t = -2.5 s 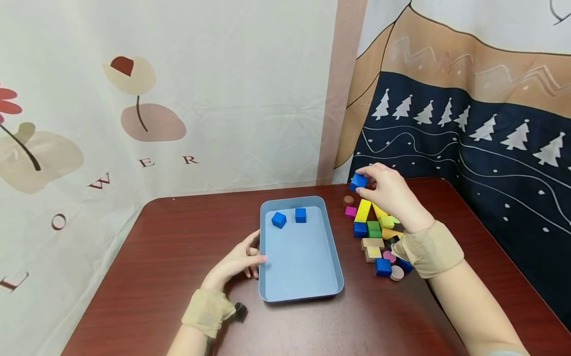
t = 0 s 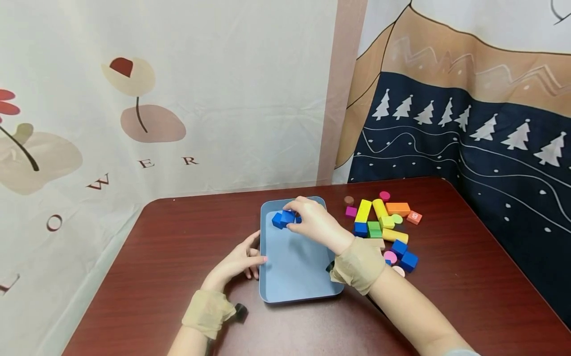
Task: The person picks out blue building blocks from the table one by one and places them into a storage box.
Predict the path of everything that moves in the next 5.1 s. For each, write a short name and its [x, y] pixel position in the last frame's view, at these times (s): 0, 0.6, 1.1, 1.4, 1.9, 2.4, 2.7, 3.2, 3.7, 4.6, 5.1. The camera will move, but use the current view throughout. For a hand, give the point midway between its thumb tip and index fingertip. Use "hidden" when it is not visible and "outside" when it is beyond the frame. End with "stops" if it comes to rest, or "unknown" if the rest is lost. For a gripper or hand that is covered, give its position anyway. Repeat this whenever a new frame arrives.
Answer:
blue cube block: [288, 219] [282, 231] [280, 237] stops
right hand: [277, 219] [271, 230] [270, 237] [271, 239] unknown

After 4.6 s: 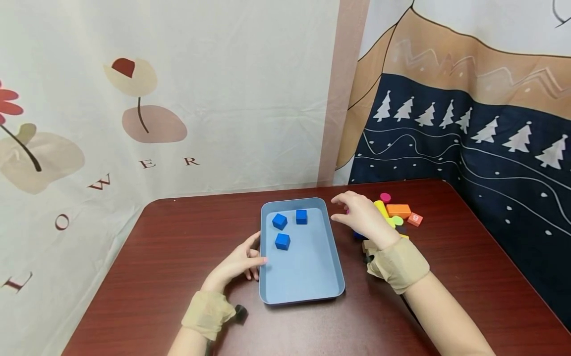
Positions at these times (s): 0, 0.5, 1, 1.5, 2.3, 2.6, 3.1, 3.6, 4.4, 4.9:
blue cube block: [359, 235] [359, 235] [359, 235] [359, 235] [360, 231] [360, 231] [357, 232] [353, 226] [331, 213] [315, 214]
right hand: [324, 210] [335, 214] [343, 222] [346, 227] [348, 231] [349, 231] [347, 231] [342, 223] [320, 212] [302, 214]

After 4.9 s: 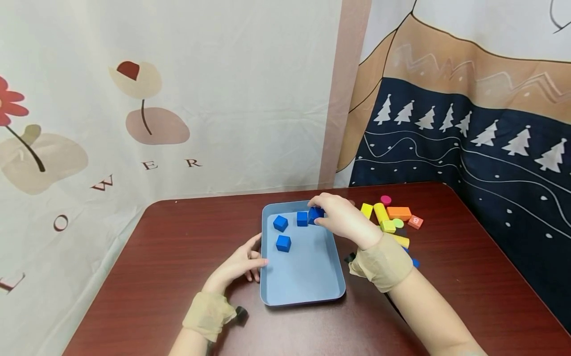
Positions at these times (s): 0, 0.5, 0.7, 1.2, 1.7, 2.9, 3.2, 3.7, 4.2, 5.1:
blue cube block: [316, 216] [307, 222] [306, 225] [302, 230] stops
right hand: [303, 215] [295, 221] [293, 224] [291, 229] [289, 233] [290, 232] [289, 232] [291, 228] [307, 225] [347, 220]

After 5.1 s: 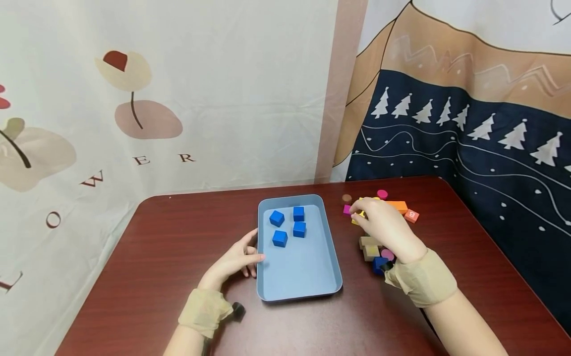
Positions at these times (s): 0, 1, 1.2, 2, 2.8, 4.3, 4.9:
blue cube block: [396, 247] [396, 247] [396, 247] [395, 245] [395, 244] [343, 225] [320, 220]
right hand: [344, 216] [378, 229] [379, 235] [383, 246] [385, 246] [332, 224] [308, 218]

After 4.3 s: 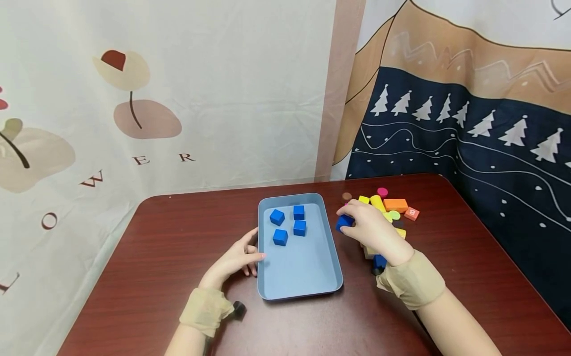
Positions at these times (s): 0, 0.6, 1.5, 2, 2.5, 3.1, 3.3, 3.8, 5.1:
blue cube block: [344, 223] [320, 218] [311, 219] [311, 223] [312, 225] [311, 231] stops
right hand: [332, 222] [308, 217] [299, 217] [298, 221] [300, 222] [301, 228] [301, 229] [300, 231] [314, 213]

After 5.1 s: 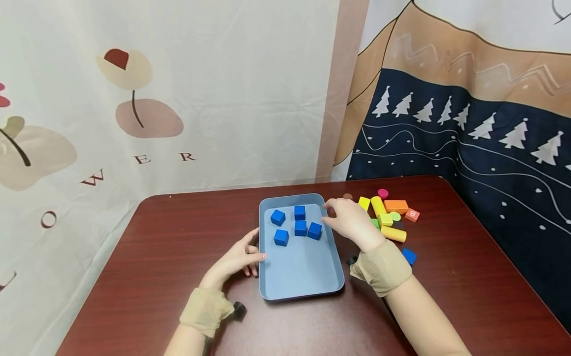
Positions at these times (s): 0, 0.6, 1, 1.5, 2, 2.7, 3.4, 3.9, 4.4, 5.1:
blue cube block: [409, 256] [409, 256] [409, 256] [409, 256] [409, 256] [406, 258] [406, 257] [407, 257] [407, 249] [394, 233]
right hand: [315, 214] [346, 208] [368, 215] [389, 229] [400, 244] [399, 255] [395, 258] [397, 257] [397, 250] [383, 232]

